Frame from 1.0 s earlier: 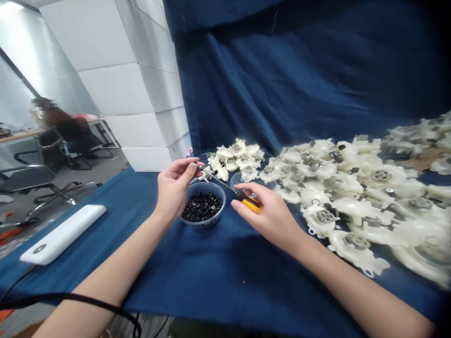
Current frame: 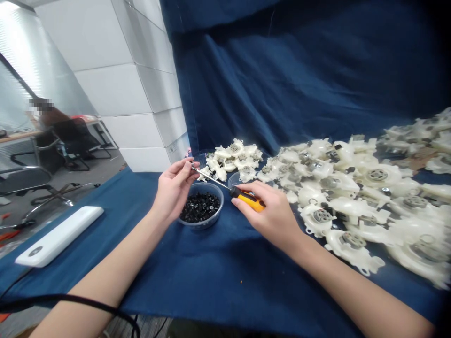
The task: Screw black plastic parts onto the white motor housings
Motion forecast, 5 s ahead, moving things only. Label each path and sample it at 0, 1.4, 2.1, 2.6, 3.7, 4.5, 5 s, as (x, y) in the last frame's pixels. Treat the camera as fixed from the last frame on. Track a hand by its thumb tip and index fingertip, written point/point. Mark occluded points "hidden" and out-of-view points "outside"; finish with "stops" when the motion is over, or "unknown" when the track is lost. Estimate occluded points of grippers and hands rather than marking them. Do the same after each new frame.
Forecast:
yellow and black screwdriver: (235, 192) (234, 194) (235, 193) (236, 195) (267, 185) (288, 167) (293, 172)
white motor housing: hidden hidden hidden hidden hidden (223, 171) (233, 167)
small black plastic part: (190, 166) (190, 164) (191, 165) (193, 165) (241, 189) hidden hidden
left hand: (191, 162)/(193, 159) (190, 162)/(192, 159) (192, 164)/(193, 159) (193, 165)/(194, 161) (232, 192)/(228, 173) (216, 169)/(223, 166) (224, 161)/(230, 151)
right hand: (237, 199)/(236, 191) (232, 204)/(236, 191) (236, 197)/(237, 197) (235, 200)/(236, 200) (247, 183)/(245, 186) (278, 164)/(272, 169) (279, 168)/(276, 171)

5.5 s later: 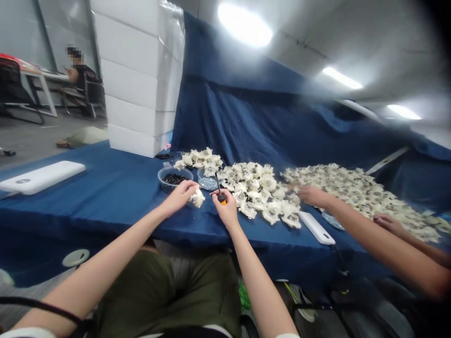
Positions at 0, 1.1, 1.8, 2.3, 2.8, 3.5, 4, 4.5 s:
white motor housing: (197, 197) (202, 202) (199, 206) (198, 208) (200, 210) stops
left hand: (199, 184)/(202, 186) (205, 213)/(206, 186) (206, 196)/(209, 195) (205, 194)/(207, 196) (207, 199)/(207, 197) (211, 197)/(209, 195) (210, 198)/(212, 198) (209, 201)/(213, 199)
right hand: (214, 193)/(213, 193) (214, 197)/(212, 195) (212, 199)/(210, 196) (210, 202)/(208, 199) (209, 203)/(208, 200) (210, 201)/(210, 195) stops

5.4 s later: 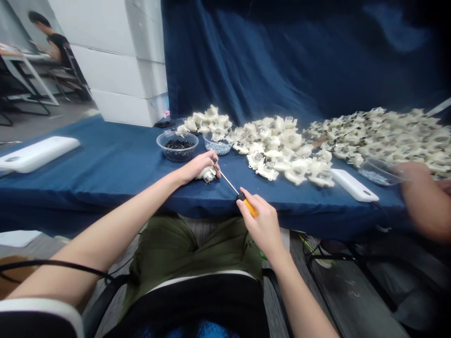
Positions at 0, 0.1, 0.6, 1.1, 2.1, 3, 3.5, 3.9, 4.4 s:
right hand: (241, 201)/(240, 187) (240, 201)/(239, 187) (240, 199)/(239, 186) (238, 203)/(242, 202) (238, 209)/(244, 202) (239, 209)/(245, 202) (239, 210)/(247, 203) (243, 207)/(244, 202) (242, 208)/(243, 205)

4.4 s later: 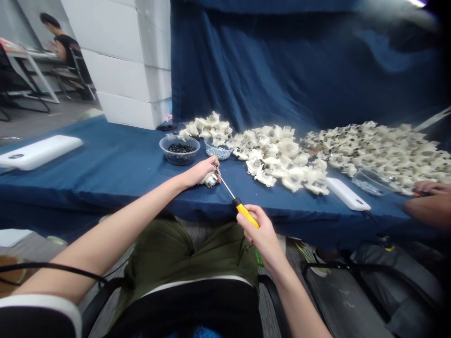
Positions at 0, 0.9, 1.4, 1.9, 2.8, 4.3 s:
yellow and black screwdriver: (237, 202) (244, 197) (244, 196) (242, 197) (245, 197) (243, 202)
right hand: (241, 212)/(241, 209) (250, 203)/(245, 203) (252, 198)/(246, 205) (248, 207)/(248, 200) (248, 208)/(252, 200) (246, 202)/(240, 210)

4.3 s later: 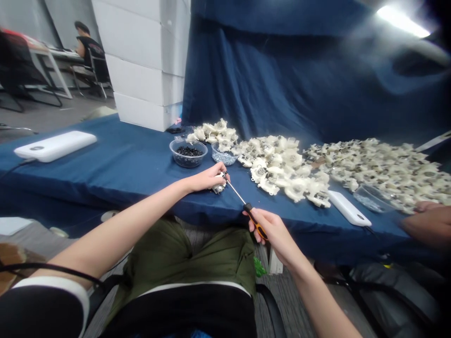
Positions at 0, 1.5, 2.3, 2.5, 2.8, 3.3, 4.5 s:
yellow and black screwdriver: (247, 207) (238, 177) (299, 186) (351, 176) (326, 167) (320, 157) hidden
white motor housing: (219, 182) (209, 177) (268, 179) (320, 183) hidden hidden hidden
left hand: (227, 182)/(227, 176) (221, 173)/(224, 174) (232, 170)/(229, 175) (233, 171)/(229, 176) (232, 172)/(228, 176) (225, 164)/(221, 167) (187, 153)/(191, 151)
right hand: (251, 208)/(243, 215) (226, 173)/(225, 177) (287, 179)/(283, 178) (334, 167)/(330, 169) (320, 168)/(322, 169) (311, 155)/(308, 158) (220, 155)/(226, 157)

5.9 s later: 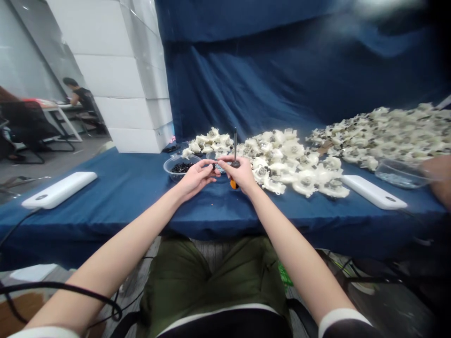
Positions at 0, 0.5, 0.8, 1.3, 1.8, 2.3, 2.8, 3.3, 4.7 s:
right hand: (219, 162)/(218, 161) (217, 166)/(217, 165) (217, 168)/(216, 165) (217, 168)/(216, 165) (216, 168)/(217, 166) (216, 168)/(218, 169) (217, 166)/(218, 171) (216, 167)/(216, 164) (219, 164)/(220, 173)

